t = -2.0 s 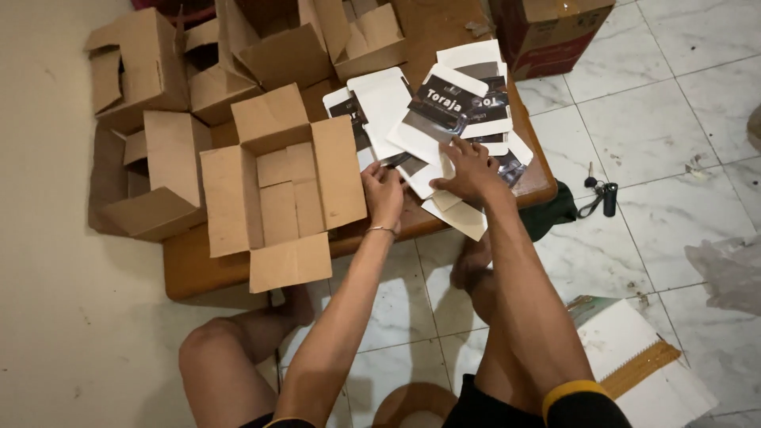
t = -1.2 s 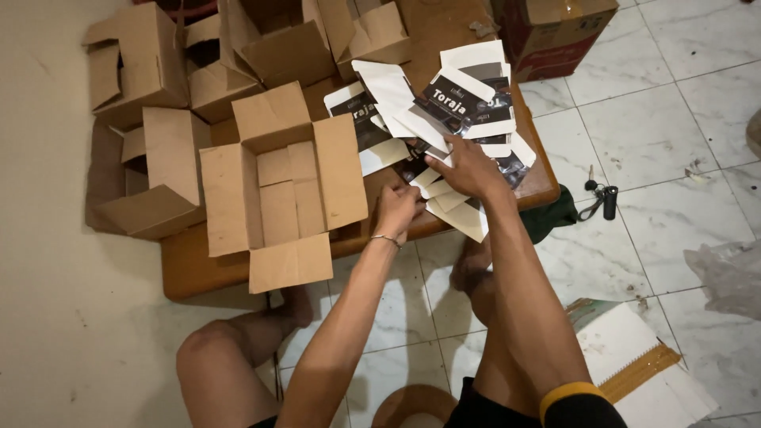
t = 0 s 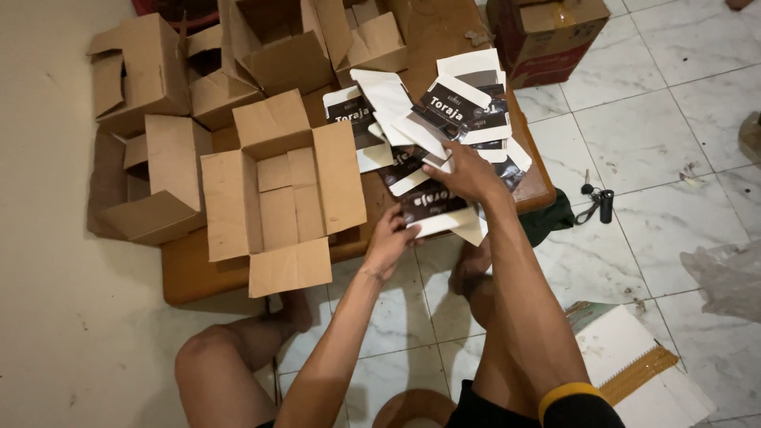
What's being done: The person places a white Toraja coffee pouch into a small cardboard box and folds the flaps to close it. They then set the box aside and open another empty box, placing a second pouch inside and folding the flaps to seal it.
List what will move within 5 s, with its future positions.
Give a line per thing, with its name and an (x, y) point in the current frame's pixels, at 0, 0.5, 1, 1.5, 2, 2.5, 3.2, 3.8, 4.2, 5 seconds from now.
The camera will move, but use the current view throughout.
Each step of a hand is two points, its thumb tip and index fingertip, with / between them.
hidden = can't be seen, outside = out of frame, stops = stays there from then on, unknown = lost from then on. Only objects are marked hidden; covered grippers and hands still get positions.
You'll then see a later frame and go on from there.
black and white Toraja coffee pouch: (428, 200) (412, 247) (390, 265) (385, 217) (358, 167) (269, 178) (268, 174) (270, 156) (272, 159) (227, 163)
left hand: (419, 227)/(398, 206) (381, 282)/(384, 267) (350, 244)/(365, 243) (321, 217)/(338, 205) (352, 240)/(348, 206) (244, 190)/(245, 177) (231, 191)/(257, 188) (258, 189)/(256, 181) (248, 190)/(258, 194) (219, 187)/(230, 177)
right hand: (426, 167)/(445, 146) (439, 159)/(454, 144) (415, 186)/(401, 170) (422, 182)/(420, 178) (405, 155)/(406, 152) (325, 191)/(330, 188) (305, 182)/(301, 176) (309, 168)/(307, 165) (302, 171)/(298, 173) (293, 232)/(296, 186)

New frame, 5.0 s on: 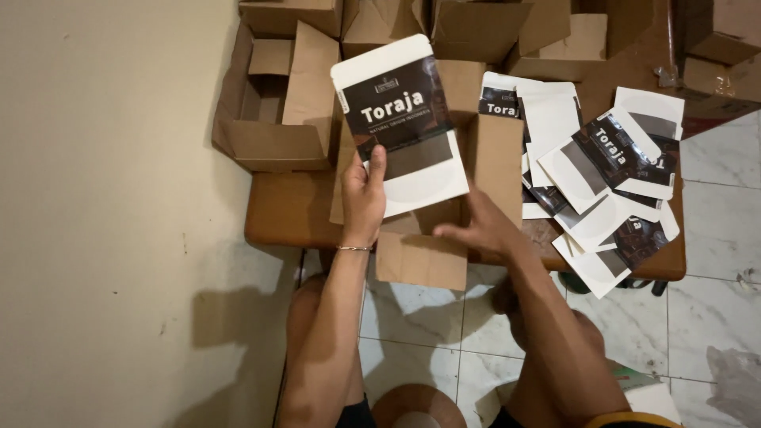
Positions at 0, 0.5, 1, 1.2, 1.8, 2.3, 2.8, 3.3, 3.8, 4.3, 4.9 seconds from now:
black and white Toraja coffee pouch: (400, 125) (410, 126) (467, 170) (452, 193) (444, 184) (447, 187) (461, 190) (463, 195) (466, 194) (462, 196) (458, 200)
small open cardboard box: (428, 184) (442, 226) stops
left hand: (382, 151)/(389, 141) (384, 155)/(394, 136) (432, 173)/(435, 162) (419, 165)/(425, 158) (409, 159)/(424, 153) (401, 151)/(429, 149) (421, 149)/(440, 143) (412, 160)/(452, 160) (427, 170)/(456, 160) (433, 173)/(448, 160) (424, 171)/(451, 169)
right hand: (431, 230)/(442, 174) (463, 237)/(461, 233) (507, 159)/(492, 144) (482, 173)/(484, 156) (462, 184)/(482, 137) (466, 186)/(488, 135) (476, 193)/(499, 132) (480, 196)/(498, 135) (476, 204)/(501, 135) (471, 205)/(490, 136) (469, 205)/(480, 139)

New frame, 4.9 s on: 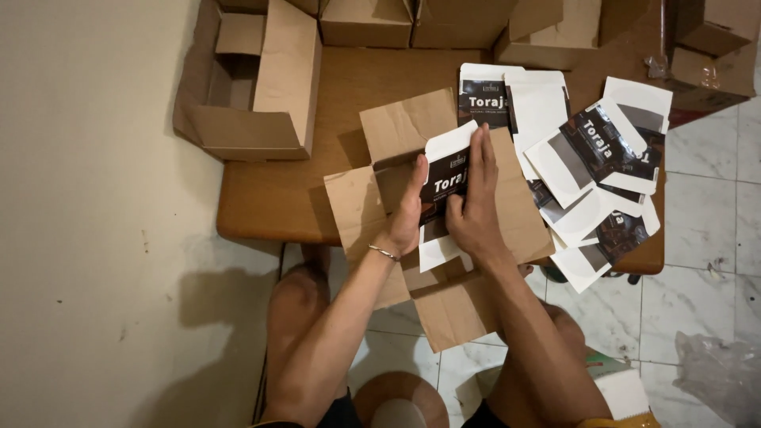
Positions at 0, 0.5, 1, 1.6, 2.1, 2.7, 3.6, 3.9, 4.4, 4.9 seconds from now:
black and white Toraja coffee pouch: (447, 194) (443, 198) (436, 204) (436, 194) (444, 189) (439, 186) (448, 187) (447, 190) (446, 182) (449, 184)
left hand: (412, 161)/(439, 160) (406, 168)/(425, 167) (397, 179)/(425, 182) (400, 170)/(425, 168) (414, 165)/(423, 159) (419, 155)/(438, 148) (423, 147)/(443, 144) (424, 149)/(441, 145) (407, 148)/(427, 141) (418, 158)/(445, 151)
right hand: (458, 199)/(473, 131) (453, 201)/(457, 136) (442, 207)/(442, 147) (446, 198)/(438, 141) (451, 192)/(443, 135) (448, 189)/(431, 143) (450, 186)/(431, 147) (449, 187)/(428, 152) (437, 186)/(418, 152) (421, 200)/(438, 140)

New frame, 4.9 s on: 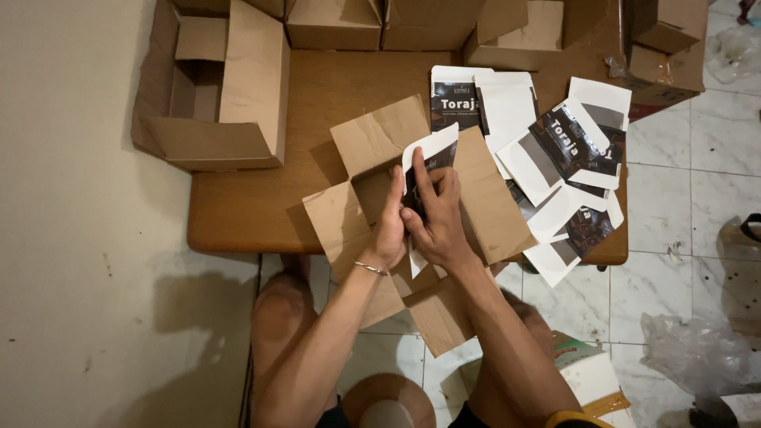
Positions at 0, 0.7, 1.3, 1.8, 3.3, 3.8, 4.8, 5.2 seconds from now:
left hand: (397, 171)/(423, 160) (385, 172)/(422, 160) (383, 172)/(420, 160) (384, 171)/(419, 159) (377, 177)/(391, 159) (361, 165)/(402, 160) (383, 172)/(402, 161) (416, 178)/(422, 174)
right hand: (401, 213)/(416, 152) (398, 208)/(409, 159) (397, 208)/(414, 155) (395, 208)/(418, 152) (401, 206)/(428, 148) (401, 203)/(424, 149) (423, 183)/(463, 133) (449, 170)/(451, 149)

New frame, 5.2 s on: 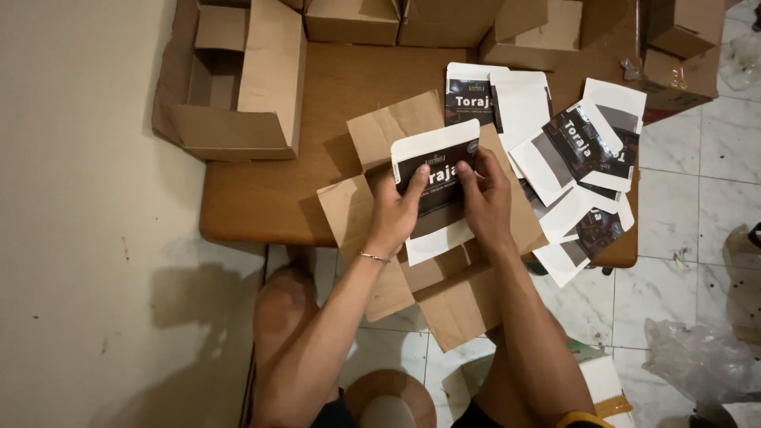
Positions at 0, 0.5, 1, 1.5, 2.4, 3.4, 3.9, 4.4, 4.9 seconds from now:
black and white Toraja coffee pouch: (438, 190) (446, 188) (441, 191) (453, 203) (453, 205) (453, 206) (449, 207) (441, 208) (436, 205)
left hand: (428, 173)/(433, 169) (427, 169)/(392, 126) (430, 169)/(413, 128) (441, 179)/(440, 139) (441, 185)/(443, 144) (446, 187)/(460, 150) (434, 192)/(468, 155) (431, 197)/(463, 153) (429, 203)/(457, 158)
right hand: (460, 165)/(463, 145) (475, 159)/(472, 147) (489, 167)/(460, 169) (519, 167)/(469, 156) (515, 162)/(449, 140) (511, 170)/(459, 155) (502, 168)/(450, 157) (490, 171)/(448, 166) (478, 176)/(445, 168)

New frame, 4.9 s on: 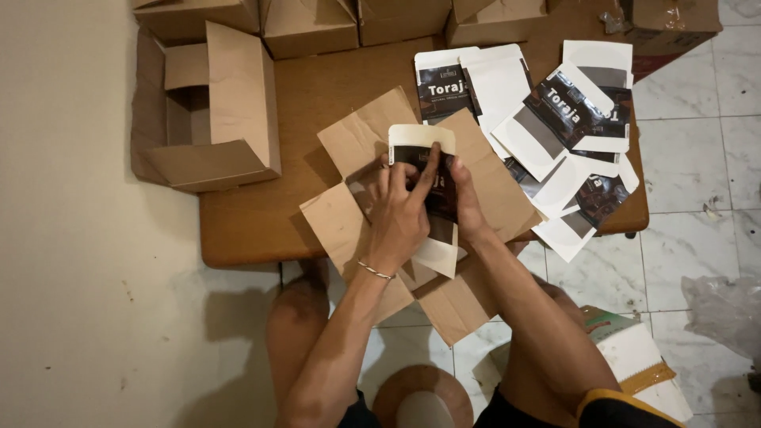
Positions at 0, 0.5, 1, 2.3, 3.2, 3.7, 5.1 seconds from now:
black and white Toraja coffee pouch: (426, 197) (424, 198) (425, 200) (423, 201) (430, 190) (419, 185) (419, 182)
left hand: (418, 196)/(436, 147) (423, 200)/(438, 149) (428, 200)/(443, 151) (438, 206)/(445, 153) (419, 174)/(383, 130) (403, 168)/(375, 128) (400, 173)/(382, 128)
right hand: (463, 161)/(432, 158) (456, 162)/(429, 157) (457, 164)/(430, 160) (442, 162)/(416, 164) (456, 171)/(446, 163) (429, 164)/(461, 119) (432, 167)/(453, 121)

